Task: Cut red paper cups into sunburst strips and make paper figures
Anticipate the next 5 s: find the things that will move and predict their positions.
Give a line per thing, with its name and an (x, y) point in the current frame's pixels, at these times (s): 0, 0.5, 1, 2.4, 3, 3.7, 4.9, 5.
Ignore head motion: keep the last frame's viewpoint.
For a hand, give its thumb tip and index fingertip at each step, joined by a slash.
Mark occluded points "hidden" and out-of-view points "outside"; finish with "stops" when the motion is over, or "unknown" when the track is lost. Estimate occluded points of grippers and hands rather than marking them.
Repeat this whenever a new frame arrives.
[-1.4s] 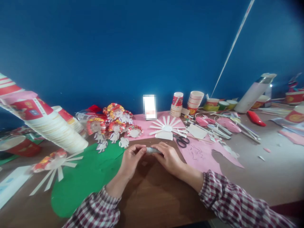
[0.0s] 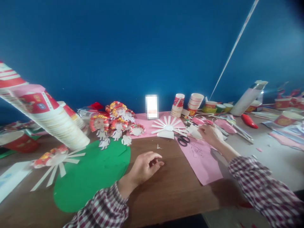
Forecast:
larger white paper piece: (194, 131) (168, 148) (162, 155) (163, 164) stops
smaller white paper piece: (166, 134) (166, 134) (165, 134) (154, 154) (153, 153) (155, 159) stops
white paper figure cutout: (126, 140) (126, 140) (126, 140) (126, 140) (135, 138) (162, 145) stops
left hand: (163, 164)/(162, 159) (159, 160)/(161, 152) (162, 166)/(164, 158) (128, 141)/(123, 140) (134, 140)/(127, 134) (164, 146)/(154, 140) (165, 149)/(161, 150) (164, 149)/(160, 150)
right hand: (199, 129)/(199, 130) (173, 147)/(173, 148) (172, 139)/(169, 141) (157, 160)/(158, 163) (159, 156)/(155, 156) (164, 154)/(161, 148) (164, 150)/(163, 151) (163, 149)/(163, 152)

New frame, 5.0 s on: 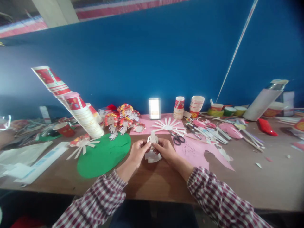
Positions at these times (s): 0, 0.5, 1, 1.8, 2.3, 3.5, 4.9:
white paper figure cutout: (153, 140) (153, 140) (151, 140) (147, 129) (143, 131) (143, 130) (148, 130)
black-handled scissors: (177, 138) (177, 138) (177, 138) (175, 139) (174, 138) (167, 132) (158, 138)
left hand: (153, 142)/(151, 144) (152, 144)/(151, 145) (151, 144)/(151, 144) (151, 130)/(148, 132) (145, 131)/(144, 133) (146, 132)/(144, 133) (149, 133)/(148, 133)
right hand: (151, 142)/(153, 146) (151, 143)/(152, 147) (151, 144)/(152, 146) (178, 137)/(179, 139) (174, 138)/(175, 137) (165, 136)/(165, 131) (155, 142)/(156, 137)

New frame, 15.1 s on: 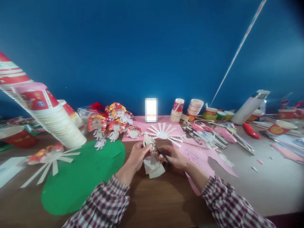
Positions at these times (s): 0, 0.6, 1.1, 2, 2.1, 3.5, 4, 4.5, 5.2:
white paper figure cutout: (149, 142) (149, 141) (149, 141) (147, 137) (147, 137) (149, 138) (141, 136) (142, 146) (149, 159)
black-handled scissors: (160, 152) (160, 152) (159, 152) (163, 151) (162, 151) (163, 150) (164, 149) (165, 148) (164, 155)
left hand: (155, 144)/(152, 146) (155, 144)/(152, 146) (155, 145)/(153, 145) (151, 143)/(149, 140) (150, 142)/(149, 140) (151, 142)/(150, 142) (144, 138)/(142, 139) (144, 150)/(140, 144) (148, 162)/(147, 156)
right hand: (159, 157)/(155, 153) (159, 157)/(155, 153) (159, 157)/(154, 152) (159, 152)/(158, 145) stops

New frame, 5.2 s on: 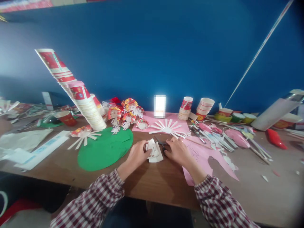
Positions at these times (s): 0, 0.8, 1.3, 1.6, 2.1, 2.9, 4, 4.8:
smaller white paper piece: (153, 150) (151, 146) (158, 140) stops
white paper figure cutout: (151, 148) (150, 146) (157, 140) stops
black-handled scissors: (163, 145) (165, 150) (166, 153) stops
left hand: (150, 149)/(149, 144) (151, 149)/(150, 147) (153, 136)/(152, 139) (159, 134)/(158, 139) (159, 138)/(159, 138) (158, 138)/(158, 140) stops
right hand: (166, 149)/(167, 145) (152, 144)/(154, 144) (159, 134)/(160, 137) (159, 134)/(161, 137) (158, 135)/(162, 137) (159, 133)/(160, 136) stops

